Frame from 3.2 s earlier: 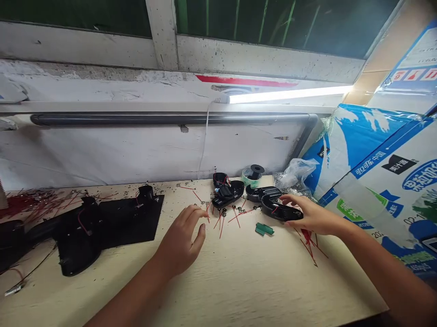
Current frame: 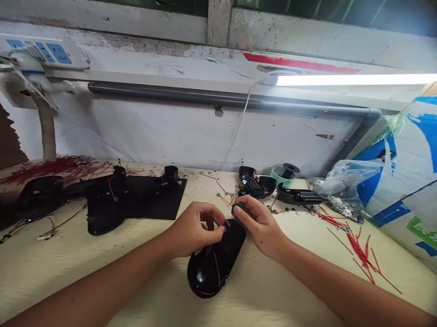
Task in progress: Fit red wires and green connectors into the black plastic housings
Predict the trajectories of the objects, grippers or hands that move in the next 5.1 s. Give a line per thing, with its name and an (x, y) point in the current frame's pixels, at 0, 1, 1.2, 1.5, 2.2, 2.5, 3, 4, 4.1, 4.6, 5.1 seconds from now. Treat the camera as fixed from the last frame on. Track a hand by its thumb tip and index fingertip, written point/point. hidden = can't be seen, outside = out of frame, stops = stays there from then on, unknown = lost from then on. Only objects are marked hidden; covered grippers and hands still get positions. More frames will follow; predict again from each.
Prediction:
black plastic housing: (215, 261) (216, 260) (214, 262) (212, 266) (210, 263) (210, 265) (210, 267) (211, 268) (211, 267) (215, 256) (221, 233)
green plastic connector piece: (238, 210) (232, 215) (232, 219) (232, 224) (232, 224) (231, 224) (234, 227) (240, 215) (244, 217) (250, 198) (247, 200)
left hand: (228, 228)/(223, 228) (230, 227)/(224, 236) (229, 229)/(225, 236) (230, 231)/(225, 237) (228, 229)/(223, 234) (229, 235)/(223, 236) (229, 236)/(220, 239) (229, 233)/(221, 236) (229, 232)/(222, 235) (228, 223)/(219, 226) (221, 204)/(211, 209)
right hand: (234, 206)/(234, 209) (228, 215)/(229, 219) (226, 217)/(228, 225) (228, 223)/(229, 229) (227, 224)/(229, 232) (226, 223)/(228, 233) (226, 226)/(240, 238) (233, 213)/(233, 221) (239, 209)/(239, 218) (249, 199)/(244, 194) (236, 212)/(239, 227)

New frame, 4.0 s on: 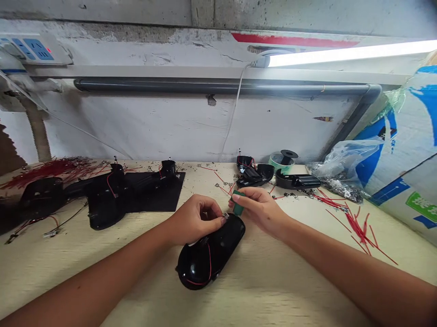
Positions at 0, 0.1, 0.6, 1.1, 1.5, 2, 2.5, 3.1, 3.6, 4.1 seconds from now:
black plastic housing: (211, 253) (211, 251) (215, 242) (220, 221) (226, 220) (228, 222) (226, 219) (227, 217) stops
green plastic connector piece: (238, 202) (242, 203) (248, 185) (246, 188) (245, 189) (246, 189) (248, 189) (251, 193) stops
left hand: (228, 219)/(220, 223) (228, 218)/(221, 222) (226, 210)/(218, 214) (218, 192)/(209, 198) (220, 192)/(212, 198) (207, 197)/(224, 194) (213, 198)/(219, 196) (221, 205)/(226, 203) (222, 204)/(227, 204) (221, 205)/(226, 209)
right hand: (230, 200)/(231, 208) (236, 195)/(236, 205) (245, 185)/(241, 182) (234, 199)/(238, 214) (234, 194)/(238, 198) (234, 196)/(239, 196) (233, 195)/(240, 197) (234, 193)/(241, 197) stops

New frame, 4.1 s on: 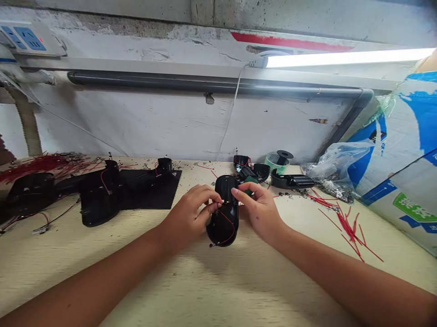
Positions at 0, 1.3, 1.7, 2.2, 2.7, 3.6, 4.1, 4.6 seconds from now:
black plastic housing: (224, 213) (222, 220) (222, 220) (223, 222) (222, 221) (223, 222) (223, 221) (231, 216)
green plastic connector piece: (247, 191) (237, 188) (238, 188) (238, 188) (238, 187) (237, 190) (237, 188) (242, 187)
left hand: (216, 203)/(221, 207) (221, 203)/(220, 207) (218, 205)/(218, 209) (220, 205)/(218, 212) (219, 205)/(216, 212) (211, 212)/(217, 216) (214, 211)/(218, 217) (229, 198)/(233, 201)
right hand: (232, 189)/(237, 193) (224, 197)/(234, 210) (226, 196)/(233, 207) (223, 197)/(236, 207) (224, 197)/(232, 206) (222, 198)/(235, 211) (221, 196)/(237, 210) (231, 190)/(236, 201)

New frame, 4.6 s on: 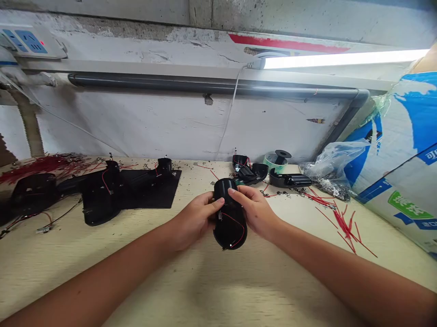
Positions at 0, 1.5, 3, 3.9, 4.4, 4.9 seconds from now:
black plastic housing: (229, 214) (221, 210) (219, 211) (209, 196) (208, 200) (210, 202)
green plastic connector piece: (240, 186) (229, 207) (226, 208) (238, 187) (244, 184) hidden
left hand: (228, 197)/(232, 200) (221, 197)/(224, 195) (219, 195)/(222, 198) (208, 181)/(208, 184) (205, 185)/(205, 184) (206, 189)/(205, 190)
right hand: (229, 189)/(234, 200) (222, 198)/(224, 197) (218, 198)/(224, 200) (237, 181)/(236, 182) (244, 188)/(236, 187) (231, 191)/(234, 198)

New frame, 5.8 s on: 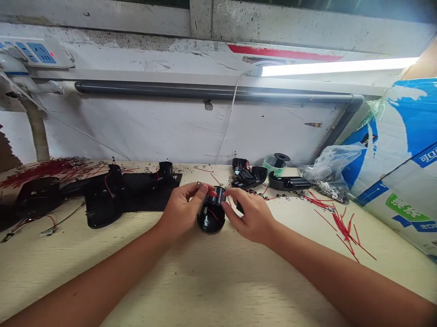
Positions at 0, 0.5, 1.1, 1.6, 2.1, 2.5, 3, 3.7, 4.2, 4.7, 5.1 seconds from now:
green plastic connector piece: hidden (242, 191) (235, 196) (229, 200) (226, 202) (232, 198) (229, 202) (229, 200) (226, 199) (222, 204) (225, 202)
red wire with metal contact: (213, 193) (196, 182) (214, 207) (215, 209) stops
left hand: (210, 184)/(214, 189) (197, 182)/(206, 184) (220, 205)/(218, 214) (219, 209)/(219, 218) (219, 208)/(219, 216) (219, 210)/(218, 217) (218, 210)/(219, 219) (217, 213)/(217, 220) stops
right hand: (226, 205)/(224, 197) (238, 191)/(234, 182) (232, 194)/(229, 198) (220, 201)/(222, 205) (216, 204)/(227, 214) (224, 195)/(226, 201) (218, 200)/(227, 213) (219, 197)/(228, 211) (221, 196)/(230, 210) (222, 194)/(230, 210) (216, 202)/(224, 206)

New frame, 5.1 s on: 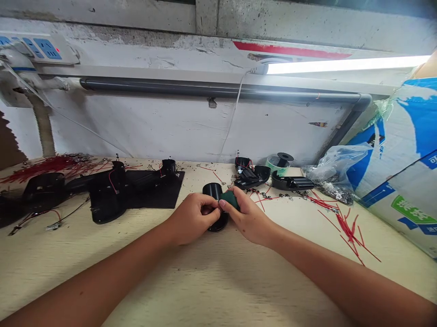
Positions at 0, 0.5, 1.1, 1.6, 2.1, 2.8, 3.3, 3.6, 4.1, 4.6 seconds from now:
red wire with metal contact: (219, 209) (219, 209) (219, 209) (220, 209) (222, 203) (221, 205) (221, 206) (223, 201) stops
left hand: (220, 209)/(219, 219) (220, 209)/(218, 218) (220, 209)/(219, 219) (222, 210)/(223, 217) (228, 204)/(222, 207) (227, 206)/(223, 210) (227, 207)/(224, 211) (227, 203)/(220, 200) (228, 203)/(224, 205) (228, 203)/(223, 205)
right hand: (219, 200)/(227, 204) (221, 199)/(226, 207) (219, 202)/(231, 212) (219, 203)/(227, 211) (224, 196)/(229, 208) (222, 197)/(226, 210) (222, 200)/(229, 211) (225, 193)/(233, 207) stops

